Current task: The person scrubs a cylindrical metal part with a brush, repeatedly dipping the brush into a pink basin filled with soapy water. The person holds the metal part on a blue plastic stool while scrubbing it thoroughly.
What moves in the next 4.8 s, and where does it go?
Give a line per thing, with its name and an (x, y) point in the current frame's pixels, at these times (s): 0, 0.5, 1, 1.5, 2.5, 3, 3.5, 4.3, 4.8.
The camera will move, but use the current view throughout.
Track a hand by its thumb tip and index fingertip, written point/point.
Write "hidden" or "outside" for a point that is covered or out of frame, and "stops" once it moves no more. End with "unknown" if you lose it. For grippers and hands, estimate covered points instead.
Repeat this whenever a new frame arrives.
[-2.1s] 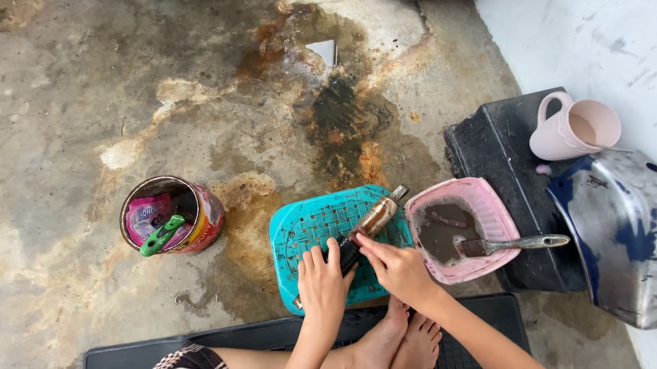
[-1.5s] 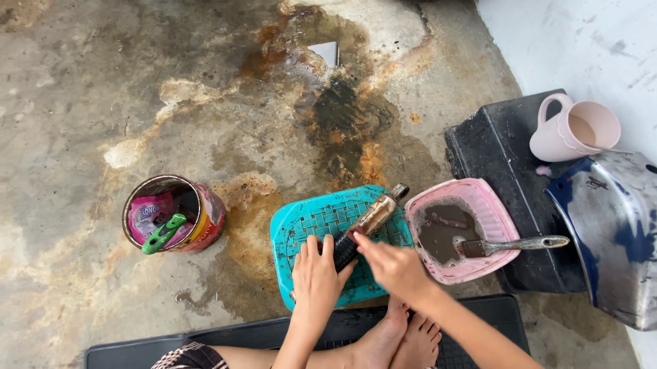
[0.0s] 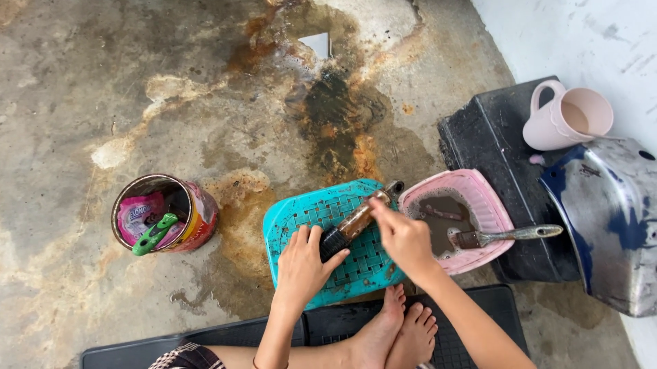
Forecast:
metal shock absorber with black sleeve: (341, 235) (346, 235) (345, 237) (344, 237) (371, 231) (408, 229) (408, 230) (411, 229) (391, 230)
paintbrush with worn gray handle: (503, 236) (503, 236) (503, 236) (503, 236) (531, 227) (503, 224) (540, 215) (535, 212) (537, 225)
folded dark red sandpaper: (372, 202) (348, 224) (424, 200) (435, 226) stops
left hand: (346, 252)/(320, 238) (350, 253)/(323, 242) (351, 255)/(323, 241) (350, 256)/(322, 237) (372, 248)/(350, 225) (402, 244)/(391, 218) (401, 245)/(391, 218) (400, 248)/(396, 219) (388, 251)/(369, 227)
right hand: (378, 216)/(371, 201) (361, 235)/(348, 223) (424, 205)/(422, 193) (497, 217)/(522, 210) (532, 219)/(547, 224) (511, 217)/(532, 217) (542, 206)/(565, 211) (537, 200)/(560, 204) (542, 215)/(595, 222)

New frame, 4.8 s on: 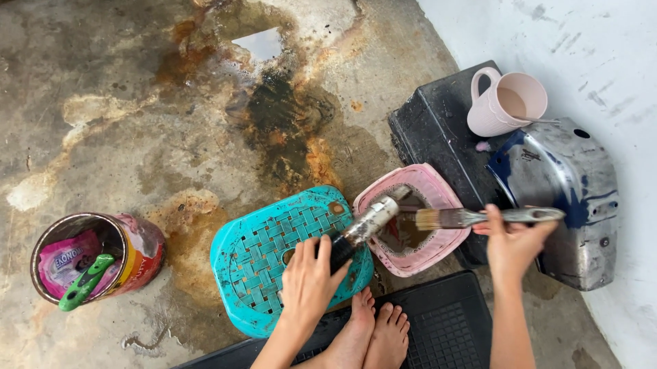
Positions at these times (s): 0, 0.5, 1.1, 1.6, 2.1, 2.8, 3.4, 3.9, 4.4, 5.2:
metal shock absorber with black sleeve: (348, 240) (303, 257) (299, 242) (302, 241) (303, 241) (306, 239) (308, 242) (311, 244) (310, 247) (313, 251)
paintbrush with worn gray handle: (487, 217) (468, 217) (468, 237) stops
folded dark red sandpaper: (393, 228) (393, 228) (396, 214) (389, 222) (379, 217) (300, 230) (303, 235) (309, 235) (325, 210) (337, 201)
left hand: (347, 262)/(325, 241) (310, 276)/(279, 256) (306, 258)/(275, 241) (309, 256)/(276, 241) (311, 256)/(278, 239) (307, 259)/(282, 240) (314, 259)/(284, 242) (312, 265)/(289, 244) stops
right hand: (491, 206)/(540, 207) (406, 220)/(404, 213) (393, 219)/(404, 213) (401, 221)/(403, 217) (374, 222)/(379, 211) (310, 255)/(305, 234) (318, 252)/(309, 237) (323, 248)/(313, 232) (334, 228)/(327, 211) (345, 220)/(342, 203)

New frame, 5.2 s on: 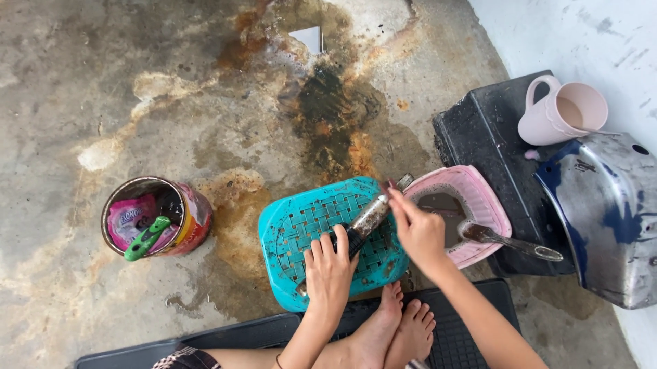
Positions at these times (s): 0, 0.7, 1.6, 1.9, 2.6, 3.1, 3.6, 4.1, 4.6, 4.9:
metal shock absorber with black sleeve: (355, 235) (358, 229) (350, 225) (349, 221) (360, 240) (360, 229) (362, 226) (363, 226) (359, 231) (359, 225)
folded dark red sandpaper: (389, 188) (365, 216) (380, 205) (380, 198) (404, 207) (379, 210) (366, 217) (369, 208) (378, 199) (369, 209)
right hand: (393, 207)/(391, 191) (374, 233)/(367, 218) (385, 223)/(381, 210) (389, 215)/(383, 196) (414, 222)/(409, 207) (387, 227)/(382, 211) (374, 238)/(370, 220) (379, 226)/(371, 207) (386, 215)/(376, 197) (377, 230)/(372, 209)

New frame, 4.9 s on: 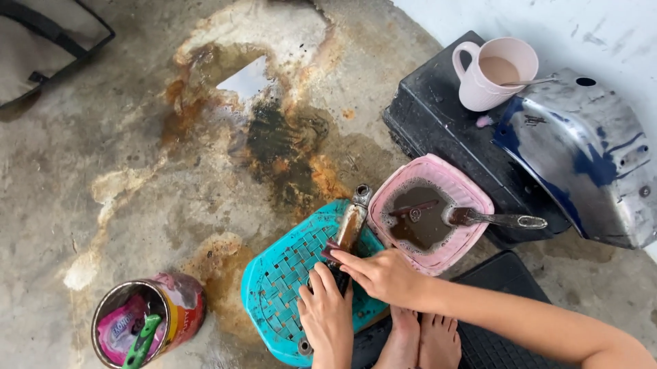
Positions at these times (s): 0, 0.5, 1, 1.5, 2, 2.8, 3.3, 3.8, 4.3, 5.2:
metal shock absorber with black sleeve: (338, 261) (339, 266) (341, 267) (343, 270) (341, 275) (343, 275) (341, 272) stops
folded dark red sandpaper: (332, 251) (334, 251) (341, 239) (347, 226) (348, 213) (353, 207) (351, 207) (348, 217) (340, 238) (348, 216)
left hand: (350, 280)/(316, 265) (349, 288)/(317, 268) (351, 286)/(318, 267) (352, 289)/(320, 273) (351, 295)/(319, 275) (354, 294)/(322, 274) (352, 291)/(320, 273) stops
right hand: (347, 270)/(335, 251) (345, 270)/(332, 248) (347, 253)/(335, 238) (350, 238)/(335, 226) (355, 227)/(342, 211) (356, 218)/(352, 211) (362, 222)/(354, 206) (358, 231)/(348, 219) (354, 250)/(341, 235) (358, 230)/(350, 218)

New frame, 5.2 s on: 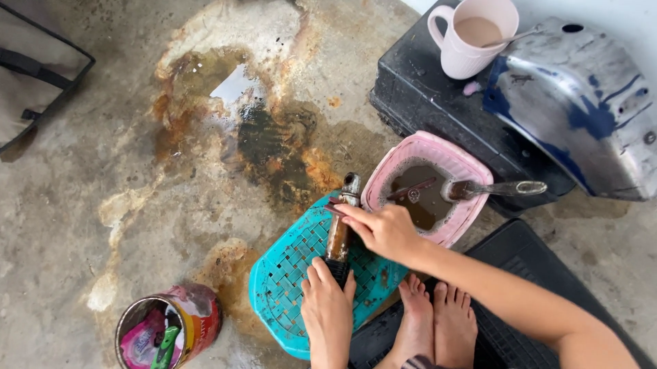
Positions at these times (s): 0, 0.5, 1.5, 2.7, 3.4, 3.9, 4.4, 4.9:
folded dark red sandpaper: (335, 206) (336, 206) (326, 244) (338, 199) (323, 247) (326, 250) (326, 235) (336, 200)
right hand: (347, 219)/(337, 207) (350, 220)/(337, 205) (340, 253)/(327, 241) (351, 224)/(338, 208) (340, 264)/(325, 248) (343, 266)/(326, 247) (340, 247)/(323, 236) (350, 218)/(336, 198)

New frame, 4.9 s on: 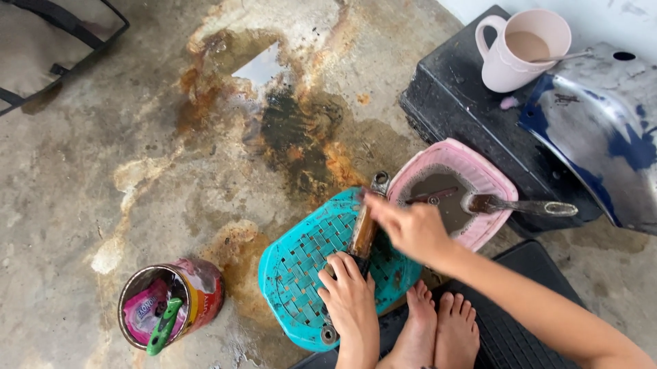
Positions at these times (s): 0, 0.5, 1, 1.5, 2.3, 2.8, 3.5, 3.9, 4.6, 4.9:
metal shock absorber with black sleeve: (357, 256) (355, 256) (353, 254) (350, 248) (348, 254) (350, 259) (361, 267) stops
folded dark red sandpaper: (364, 196) (367, 204) (356, 232) (350, 243) (387, 188) (379, 205) (361, 261) (375, 210) (367, 243) (379, 218)
left hand: (367, 275)/(334, 257) (369, 270)/(333, 254) (366, 269)/(335, 253) (365, 269)/(334, 252) (361, 269)/(330, 258) (367, 275)/(332, 259) (374, 284)/(342, 270) (378, 279)/(344, 270) stops
right hand: (376, 215)/(365, 194) (383, 222)/(370, 203) (370, 248)/(358, 229) (365, 262)/(352, 241) (401, 209)/(393, 186) (389, 212)/(384, 204) (367, 272)/(363, 265) (381, 231)/(377, 228) (377, 248)/(368, 251) (386, 224)/(381, 228)

